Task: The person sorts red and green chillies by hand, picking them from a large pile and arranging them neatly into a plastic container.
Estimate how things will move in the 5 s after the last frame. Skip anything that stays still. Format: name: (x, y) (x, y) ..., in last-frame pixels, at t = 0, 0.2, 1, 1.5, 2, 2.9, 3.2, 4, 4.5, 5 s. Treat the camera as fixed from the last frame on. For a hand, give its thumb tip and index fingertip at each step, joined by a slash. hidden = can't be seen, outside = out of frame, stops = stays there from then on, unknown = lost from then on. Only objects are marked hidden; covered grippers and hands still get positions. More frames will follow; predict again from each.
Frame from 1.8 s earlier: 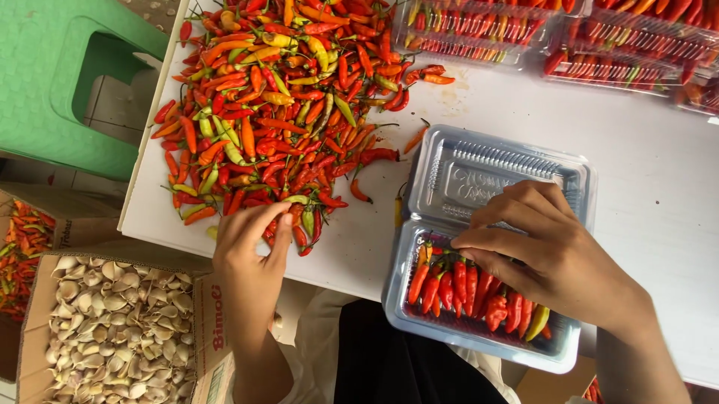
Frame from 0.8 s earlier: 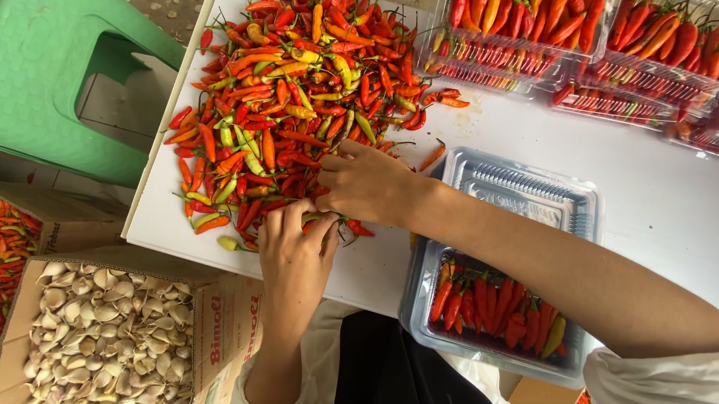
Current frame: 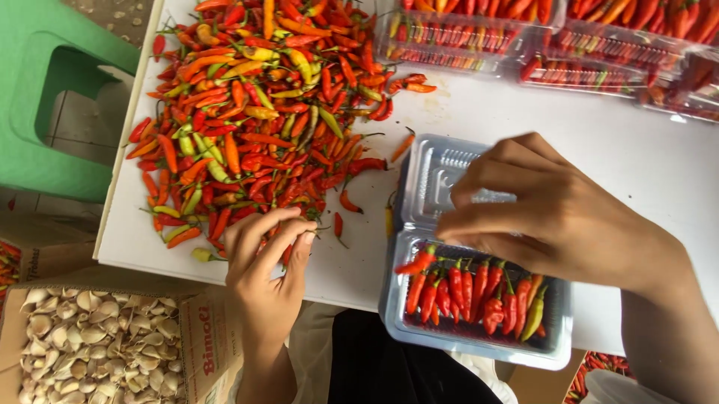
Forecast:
red chilli: (417, 264) (460, 299) (457, 295) stops
small green chilli: hidden (350, 251) (420, 279) (445, 279) (445, 262) (450, 256) (452, 253) (440, 261) stops
left hand: (306, 233)/(311, 223) (346, 259)/(356, 258) (434, 275)/(433, 276) (446, 266)/(450, 262) (431, 263)/(434, 260) (470, 270)/(466, 256) (436, 275)/(439, 246) (443, 291)/(443, 277) (426, 266)/(428, 242) (445, 297)/(435, 265)
right hand: (457, 251)/(440, 234) (502, 284)/(480, 276) (467, 264)/(456, 243) (479, 276)/(490, 264) (481, 271)/(505, 266) (469, 263)/(481, 255) (476, 251)/(491, 247) (476, 227)/(484, 255) (469, 249)/(473, 255) (466, 258)/(475, 252)

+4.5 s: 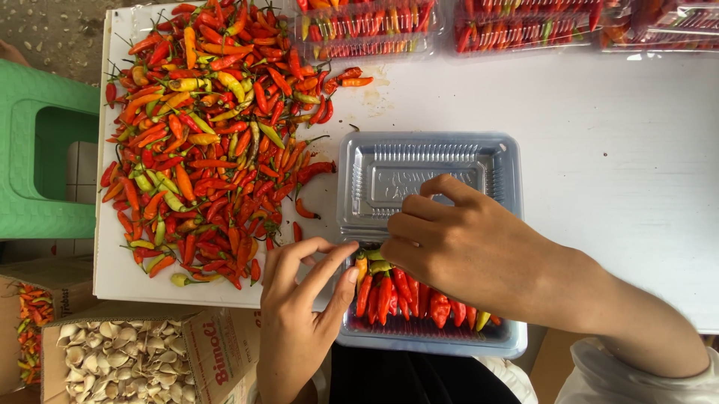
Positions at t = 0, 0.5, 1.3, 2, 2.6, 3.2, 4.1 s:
left hand: (353, 269)/(355, 244) (375, 298)/(365, 266) (331, 313)/(329, 283) (223, 274)/(229, 247) (225, 251)/(225, 244) (217, 239)/(215, 229) (345, 306)/(351, 294)
right hand: (395, 245)/(401, 251) (391, 255)/(400, 248) (386, 275)/(387, 258) (288, 264)/(297, 255) (241, 199)/(236, 209) (245, 207)/(233, 214) (429, 269)/(417, 266)

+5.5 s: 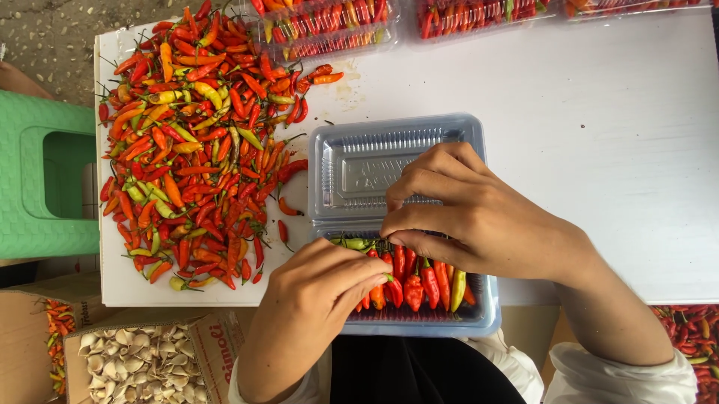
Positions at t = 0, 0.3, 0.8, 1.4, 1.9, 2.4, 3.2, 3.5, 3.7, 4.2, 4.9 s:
left hand: (384, 278)/(388, 264) (373, 277)/(377, 258) (399, 286)/(406, 270) (379, 276)/(386, 259) (378, 275)/(386, 261) (356, 287)/(361, 273) (200, 261)/(189, 243) (177, 231)/(176, 216) (172, 228)/(170, 223) (145, 245)/(146, 241) (176, 241)/(169, 233)
right hand: (394, 245)/(383, 232) (395, 245)/(385, 234) (394, 244)/(384, 233) (392, 253)/(383, 240) (393, 257)/(390, 249) (391, 268)/(373, 250) (351, 251)/(330, 235) (267, 247)/(259, 244) (235, 218)/(241, 222) (215, 205)/(196, 212) (199, 210)/(190, 213)

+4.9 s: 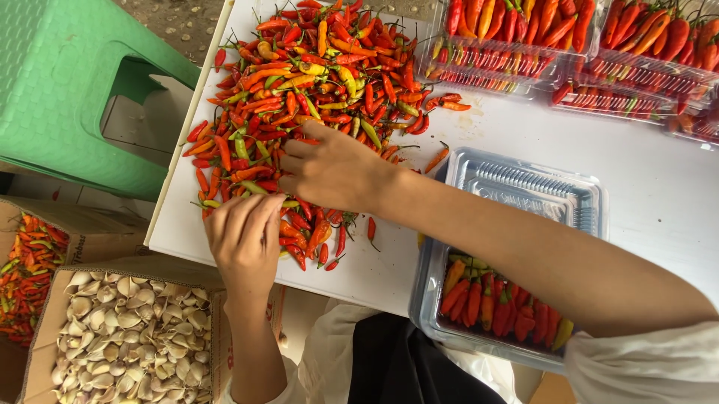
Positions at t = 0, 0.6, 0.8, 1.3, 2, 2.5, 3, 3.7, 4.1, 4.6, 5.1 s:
long pale green chilli: (255, 189) (305, 228) (348, 229) (451, 269) (475, 274) (471, 276) (469, 274) (458, 290) (449, 286) (444, 287) (453, 298)
long orange chilli: hidden (432, 188) (485, 221) (553, 267) (542, 284) (538, 304) (519, 305) stops
left hand: (277, 204)/(279, 194) (289, 214)/(296, 203) (318, 228)/(325, 216) (427, 258)/(435, 252) (458, 262)/(465, 256) (451, 264)/(458, 261) (452, 265)/(456, 258) (441, 258)/(446, 254) (470, 251)/(481, 246) (457, 251)/(462, 243) (463, 282)/(462, 253)
right hand: (307, 181)/(300, 181) (441, 188)/(435, 180) (521, 212)/(511, 201) (600, 263)/(580, 251) (565, 249)/(556, 238) (562, 265)/(549, 255) (552, 272)/(543, 262) (561, 269)/(544, 251) (566, 271)/(546, 252) (558, 274)/(544, 253) (559, 276)/(543, 254)

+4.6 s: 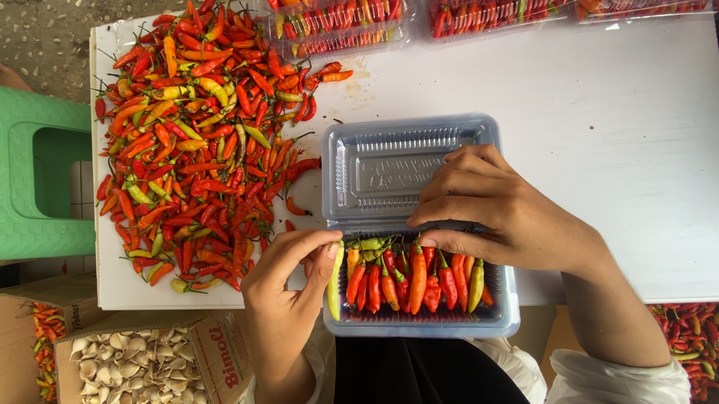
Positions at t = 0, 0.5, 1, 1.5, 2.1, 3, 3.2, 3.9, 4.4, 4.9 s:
long pale green chilli: (334, 285) (346, 293) (358, 285) (329, 275) (339, 266) (345, 270) (347, 281) stops
left hand: (332, 248)/(336, 237) (346, 277)/(337, 248) (348, 268)/(351, 250) (334, 267)/(331, 248) (343, 266)/(333, 242) (335, 274)/(339, 269) (326, 269)/(332, 262) (216, 272)/(208, 257) (204, 287)/(202, 262) (205, 284)/(205, 264)
right hand: (425, 247)/(410, 226) (425, 248)/(410, 228) (424, 246)/(409, 227) (426, 246)/(410, 227) (426, 244)/(410, 229) (424, 247)/(409, 229) (425, 248)/(408, 228) (367, 281)/(358, 258) (266, 292)/(271, 280) (242, 262)/(246, 275)

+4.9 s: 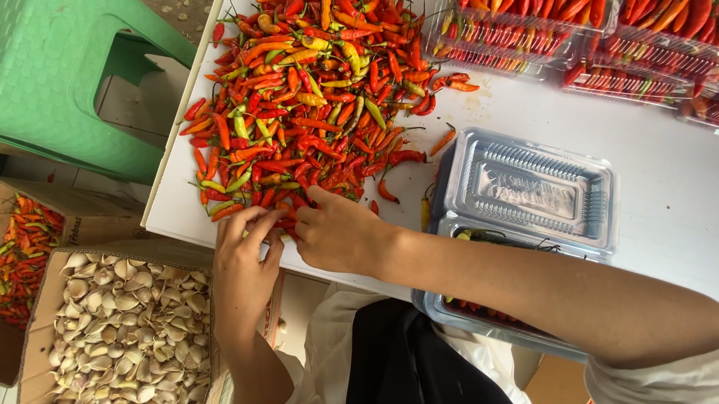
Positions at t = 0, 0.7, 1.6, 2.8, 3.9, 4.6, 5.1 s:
slender red chilli: hidden (275, 216) (494, 253) (499, 244) (552, 259) (532, 265) (506, 279)
small red chilli: hidden (379, 216) (534, 245) (538, 249) (567, 250) (548, 254) (544, 248)
left hand: (274, 236)/(282, 216) (269, 228)/(265, 215) (476, 252)/(481, 238) (483, 245)/(486, 233) (539, 263)/(550, 255) (516, 259)/(524, 253) (522, 282)/(525, 264)
right hand: (317, 226)/(318, 240) (394, 224)/(385, 219) (554, 264)/(531, 248) (558, 263)/(543, 252) (577, 276)/(556, 248) (562, 251)/(541, 228) (579, 250)/(563, 236)

